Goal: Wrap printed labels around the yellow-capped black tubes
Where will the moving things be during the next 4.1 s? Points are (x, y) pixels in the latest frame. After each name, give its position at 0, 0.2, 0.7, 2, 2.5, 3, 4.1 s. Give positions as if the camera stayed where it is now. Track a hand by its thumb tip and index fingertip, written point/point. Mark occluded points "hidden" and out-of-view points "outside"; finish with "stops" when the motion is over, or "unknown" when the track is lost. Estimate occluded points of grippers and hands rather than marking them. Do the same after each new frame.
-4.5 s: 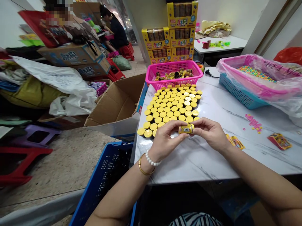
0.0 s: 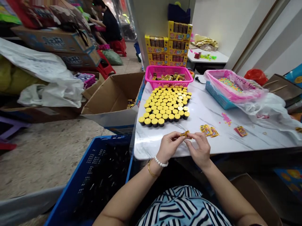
yellow-capped black tube: hidden hidden hidden (193, 114) (185, 105) (184, 107) (177, 110)
yellow printed label sleeve: (185, 134) (181, 140) (177, 146) (179, 108) (177, 106) (177, 110) (176, 110)
left hand: (187, 138)/(186, 138) (180, 140)/(179, 141) (169, 149)/(173, 147) (178, 105)/(178, 107) (176, 105)/(175, 107) (178, 107)/(177, 109) (179, 110)/(179, 107)
right hand: (189, 141)/(190, 133) (184, 138)/(183, 138) (183, 143)/(181, 148) (190, 113)/(193, 109) (188, 103)/(184, 103) (185, 107)/(186, 105) (182, 115)/(182, 110)

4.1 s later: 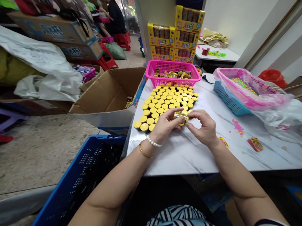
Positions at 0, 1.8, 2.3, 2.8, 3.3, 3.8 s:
yellow-capped black tube: (182, 117) (184, 125) (182, 126) (180, 126) (182, 119) (185, 124)
yellow printed label sleeve: (180, 116) (182, 125) (181, 126) (180, 127) (181, 119) (185, 124)
left hand: (185, 117)/(184, 111) (186, 122)/(187, 122) unknown

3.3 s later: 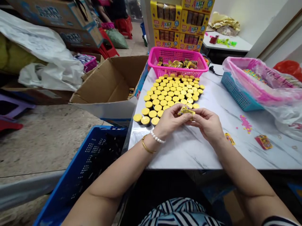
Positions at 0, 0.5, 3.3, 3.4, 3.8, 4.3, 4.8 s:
yellow-capped black tube: (188, 113) (192, 119) (226, 186) (203, 156) (198, 146) (192, 144) (176, 152)
yellow printed label sleeve: (187, 112) (191, 118) (226, 185) (202, 155) (197, 145) (191, 143) (176, 150)
left hand: (195, 115)/(191, 113) (190, 107)/(188, 119) unknown
right hand: (192, 117)/(192, 112) (195, 122)/(195, 114) (214, 211)/(219, 183) (204, 177)/(208, 161) (202, 149)/(204, 145) (198, 147)/(203, 145) (180, 164)/(180, 160)

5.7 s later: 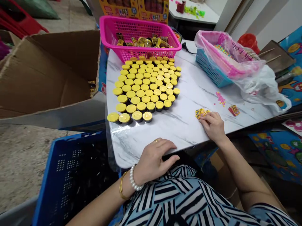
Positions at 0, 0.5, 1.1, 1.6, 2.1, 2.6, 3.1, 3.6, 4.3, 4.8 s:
yellow-capped black tube: (148, 117) (148, 117) (148, 117) (148, 117) (148, 117) (148, 117) (150, 121) (155, 126) (154, 129) (152, 138)
yellow printed label sleeve: hidden (168, 136) (164, 142) (150, 143) (141, 145) (133, 149) (132, 140) (140, 134) (146, 132) (147, 140)
left hand: (177, 157)/(177, 151) (168, 136)/(165, 137) (159, 147)/(159, 143) (152, 147)/(150, 144) (135, 151)/(134, 148) (135, 150)/(136, 149) (125, 143)/(130, 143) (134, 134)/(137, 132) (143, 140)/(138, 120) (154, 141)/(153, 132)
right hand: (201, 119)/(201, 120) (175, 138)/(176, 125) (166, 135)/(170, 144) (155, 145)/(155, 147) (148, 143)/(149, 147) (141, 140)/(139, 133) (146, 124)/(150, 119) (153, 131)/(154, 121) (155, 139)/(155, 126) (161, 143)/(154, 134)

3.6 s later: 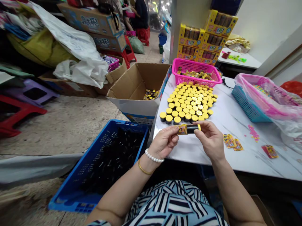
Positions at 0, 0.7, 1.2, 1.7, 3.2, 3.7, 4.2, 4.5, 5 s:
yellow-capped black tube: (193, 129) (192, 130) (186, 137) (191, 135) hidden hidden hidden hidden hidden
yellow printed label sleeve: (183, 129) (189, 129) (185, 136) (190, 135) hidden hidden hidden hidden hidden
yellow printed label sleeve: hidden hidden hidden hidden hidden (211, 137) (196, 139) (192, 142) (185, 142)
left hand: (180, 127)/(179, 128) (188, 132)/(185, 119) (190, 139)/(190, 132) (191, 137)/(191, 130) (191, 138)/(191, 140) (205, 141)/(201, 137) (189, 139)/(188, 137) (186, 141)/(187, 140) (183, 144)/(181, 143)
right hand: (194, 130)/(196, 123) (193, 136)/(198, 127) (193, 144)/(193, 133) (193, 141)/(195, 132) (233, 124)/(232, 124) (214, 140)/(213, 137) (201, 137)/(199, 142) (197, 141)/(195, 145) (189, 144)/(188, 146)

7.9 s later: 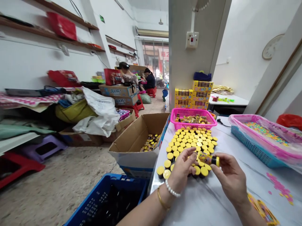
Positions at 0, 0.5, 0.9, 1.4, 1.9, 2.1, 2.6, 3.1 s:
yellow-capped black tube: (211, 160) (198, 161) (197, 159) (199, 159) (201, 165) (202, 168) (205, 169) (203, 171)
yellow printed label sleeve: (205, 158) (197, 160) (196, 158) (198, 159) (200, 165) (201, 167) (204, 168) (202, 170)
left hand: (197, 154)/(196, 149) (204, 164)/(200, 156) (202, 160)/(201, 159) (205, 163)/(203, 157) (203, 158)/(201, 158) (202, 157)/(203, 161) (202, 160)/(205, 171) (203, 158)/(204, 173)
right hand: (212, 165)/(216, 156) (206, 167)/(205, 159) (204, 168)/(203, 159) (204, 166)/(205, 158) (205, 163)/(202, 161) (206, 170)/(206, 165) (210, 170)/(211, 169) (207, 173)/(206, 167)

